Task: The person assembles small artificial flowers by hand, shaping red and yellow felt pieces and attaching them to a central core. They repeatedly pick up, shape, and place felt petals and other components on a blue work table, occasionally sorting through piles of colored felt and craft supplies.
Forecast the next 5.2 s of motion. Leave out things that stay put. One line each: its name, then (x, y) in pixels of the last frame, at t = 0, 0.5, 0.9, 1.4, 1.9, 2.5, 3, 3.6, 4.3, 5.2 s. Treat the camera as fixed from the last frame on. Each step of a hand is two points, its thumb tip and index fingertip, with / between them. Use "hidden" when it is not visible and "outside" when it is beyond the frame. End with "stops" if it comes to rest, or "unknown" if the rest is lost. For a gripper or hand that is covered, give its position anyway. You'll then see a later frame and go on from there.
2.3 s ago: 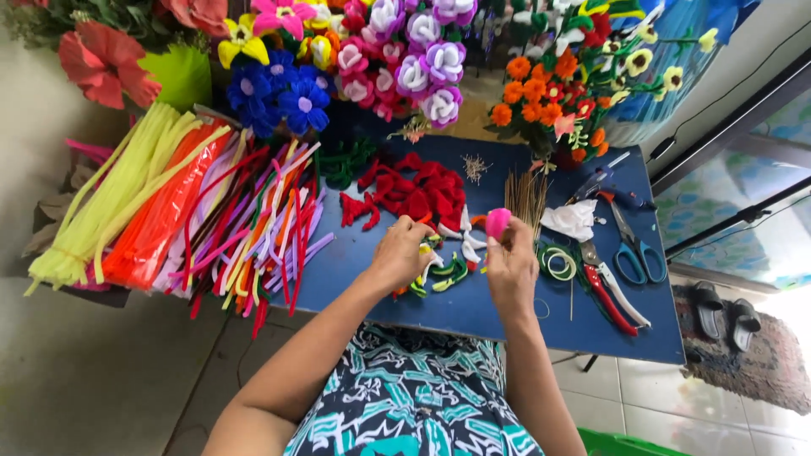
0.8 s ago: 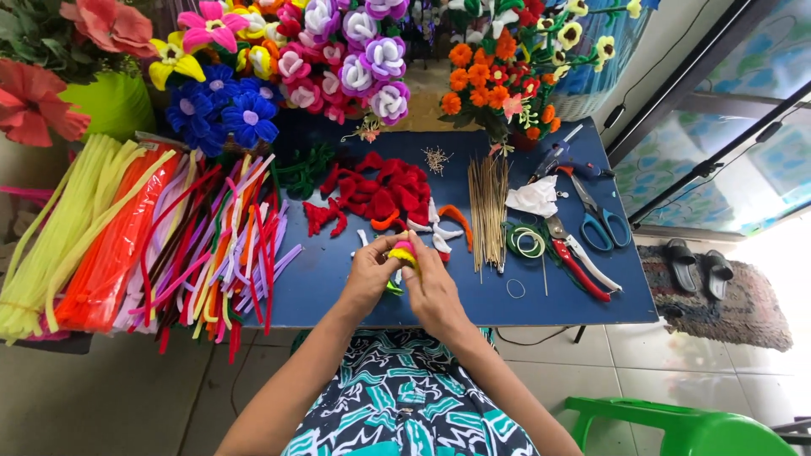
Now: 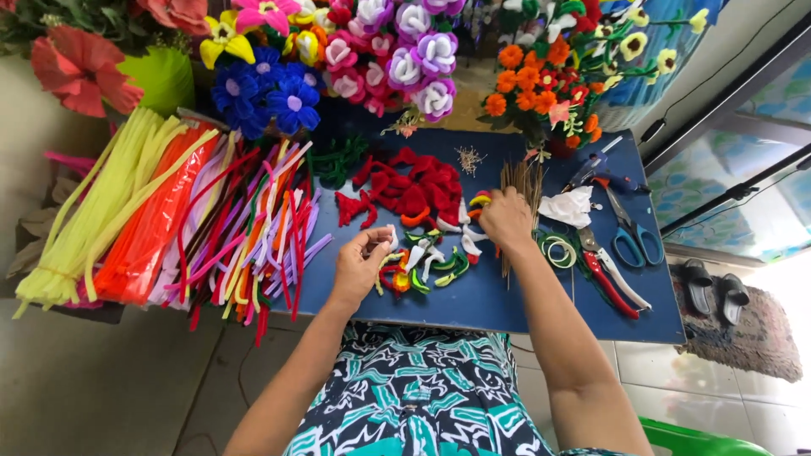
bent white pipe cleaner piece: (392, 236) (390, 238) (390, 238) (390, 238) (390, 238) hidden hidden hidden (370, 207) (401, 221)
bent white pipe cleaner piece: (432, 260) (432, 260) (432, 260) hidden hidden (436, 231) (443, 221) (466, 229) stops
short yellow and orange pipe cleaner bunch: (397, 275) (397, 275) (397, 275) (385, 274) hidden hidden hidden hidden hidden (376, 237)
green pipe cleaner leaf pieces: (450, 270) (450, 270) (450, 270) (411, 274) stops
small red pom-pom: (473, 258) (473, 258) (473, 258) (457, 255) (441, 252) stops
left hand: (386, 244)/(390, 231) (386, 264)/(377, 260) (378, 256)/(374, 257) (379, 266)/(393, 249) (394, 265)/(394, 265) (400, 252)/(390, 241) (397, 257)/(396, 245) (389, 234)/(385, 235) (369, 212)/(370, 211) (394, 237)/(393, 220)
right hand: (487, 206)/(493, 199) (485, 216)/(499, 208) (479, 240)/(476, 230) (436, 251)/(430, 241) (436, 258)/(432, 239) (441, 234)/(432, 233) (446, 215)/(442, 214) (468, 222)/(477, 219) (406, 237)/(408, 234) (409, 204)/(396, 206)

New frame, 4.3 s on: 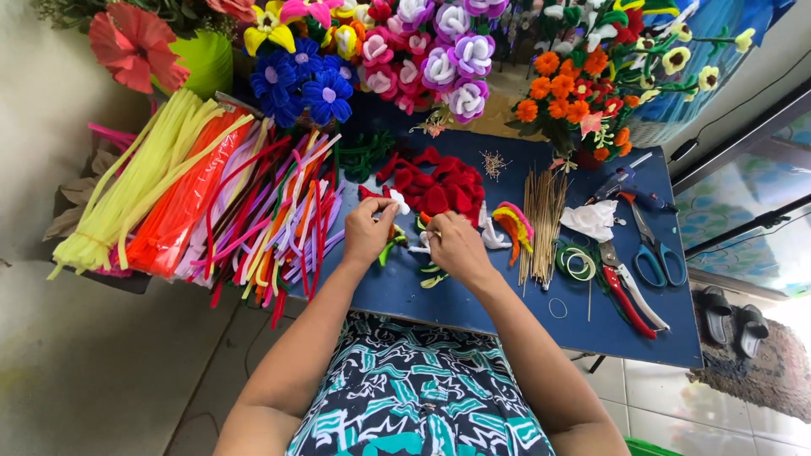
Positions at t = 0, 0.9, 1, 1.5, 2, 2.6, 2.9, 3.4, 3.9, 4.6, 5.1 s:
bent white pipe cleaner piece: (398, 201) (429, 217) (431, 215) (470, 211) (509, 207) (495, 222) stops
bent white pipe cleaner piece: (435, 250) (435, 250) (435, 250) (435, 250) (435, 250) (435, 250) (435, 250) (435, 250) (434, 248) (441, 228) (500, 229)
left hand: (395, 207)/(396, 205) (418, 233)/(418, 216) (418, 237)/(420, 218) (420, 235)/(425, 231) (421, 232)/(420, 232) (432, 241)/(426, 237) (438, 225)/(435, 221) (416, 226)/(416, 222) (428, 246)/(426, 241) (421, 234)/(419, 231) (424, 253)/(423, 248)
right hand: (429, 234)/(431, 231) (435, 202)/(422, 203) (438, 202)/(424, 203) (505, 214)/(508, 214) (473, 232)/(474, 228) (505, 221)/(511, 221) (477, 223)/(480, 217) (455, 235)/(453, 229) (459, 239)/(451, 241) (451, 226)/(448, 222) (513, 222)/(520, 221)

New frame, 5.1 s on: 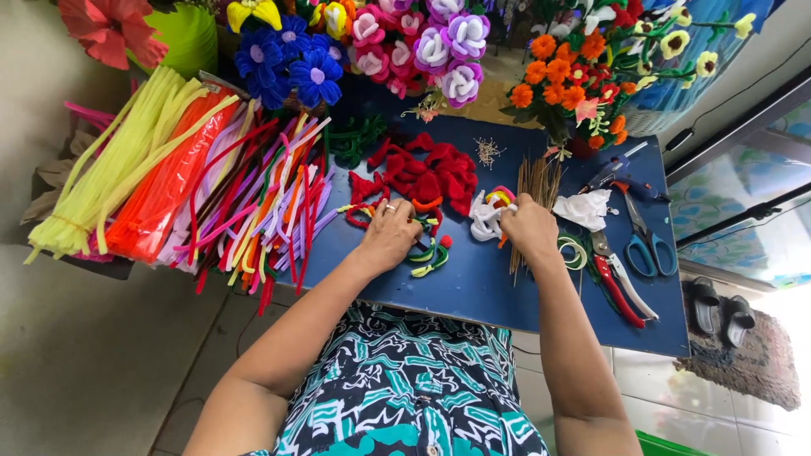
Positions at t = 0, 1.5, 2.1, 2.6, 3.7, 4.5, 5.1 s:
short yellow and orange pipe cleaner bunch: hidden (406, 224) (398, 221) (399, 221) (400, 253) (419, 242) (419, 233)
left hand: (415, 240)/(414, 235) (396, 234)/(397, 231) (391, 212)/(394, 207) (398, 225)/(395, 210) (393, 256)/(391, 253) (415, 244)/(409, 230) (427, 239)/(422, 226)
right hand: (506, 210)/(513, 209) (450, 248)/(452, 235) (435, 238)/(433, 225) (435, 223)/(439, 222) (443, 222)/(440, 220) (415, 176)/(410, 163) (464, 245)/(461, 237)

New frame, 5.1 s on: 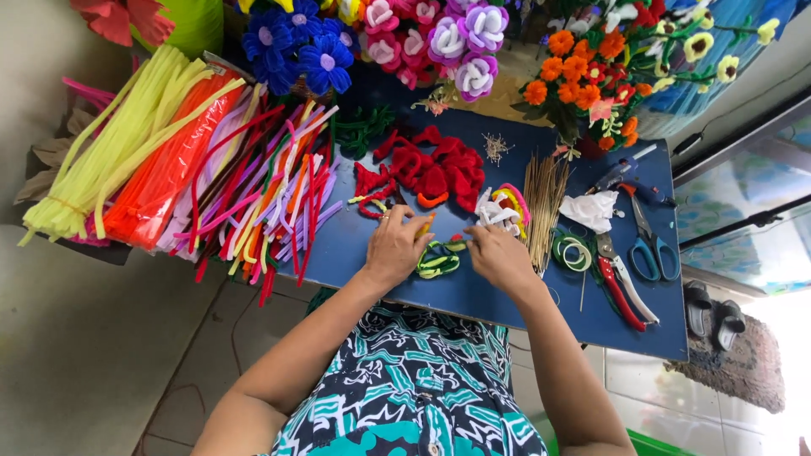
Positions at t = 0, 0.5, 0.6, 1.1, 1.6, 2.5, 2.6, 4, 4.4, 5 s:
short yellow and orange pipe cleaner bunch: (424, 228) (421, 223) (420, 224) (418, 219) (424, 219) (467, 241) (456, 250) (455, 244) (475, 244) hidden
green and yellow pipe cleaner leaf: hidden hidden hidden hidden (449, 246) hidden hidden (439, 229) (419, 199) (393, 189)
small red pom-pom: (456, 238) (452, 232) (451, 231) (447, 226) (452, 217) stops
left hand: (432, 235)/(427, 221) (436, 272)/(436, 259) (431, 267)/(432, 257) (430, 254)/(425, 240) (415, 226)/(412, 219) (447, 246)/(470, 222) (450, 242)/(464, 228) (435, 233)/(428, 224) (428, 215)/(426, 207) (418, 202)/(426, 196)
right hand: (470, 243)/(466, 234) (449, 233)/(448, 230) (450, 224)/(446, 225) (448, 232)/(448, 222) (466, 213)/(463, 205) (469, 247)/(464, 251) (460, 253)/(453, 256) (462, 256)/(464, 258) (477, 249)/(483, 241) (452, 239)/(457, 239)

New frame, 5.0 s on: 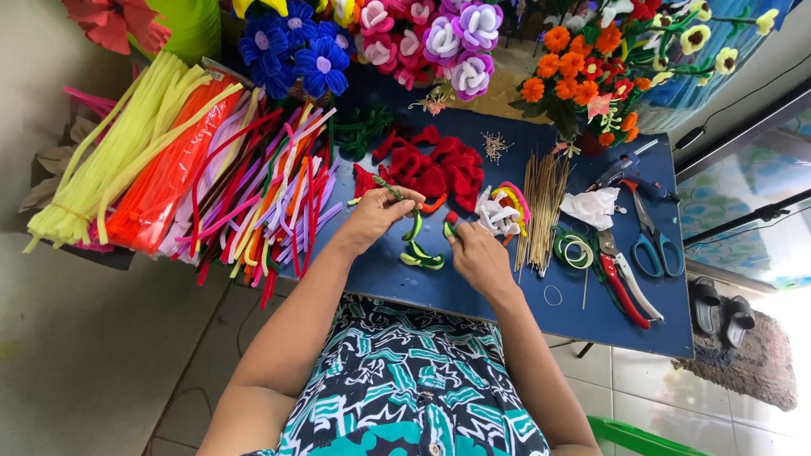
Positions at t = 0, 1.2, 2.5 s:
green and yellow pipe cleaner leaf: (390, 190) (437, 251) (427, 238)
left hand: (416, 202)/(424, 196) (413, 270)/(406, 249) (414, 257)/(420, 255)
right hand: (451, 238)/(456, 239) (472, 233)/(466, 218) (418, 241)/(417, 239)

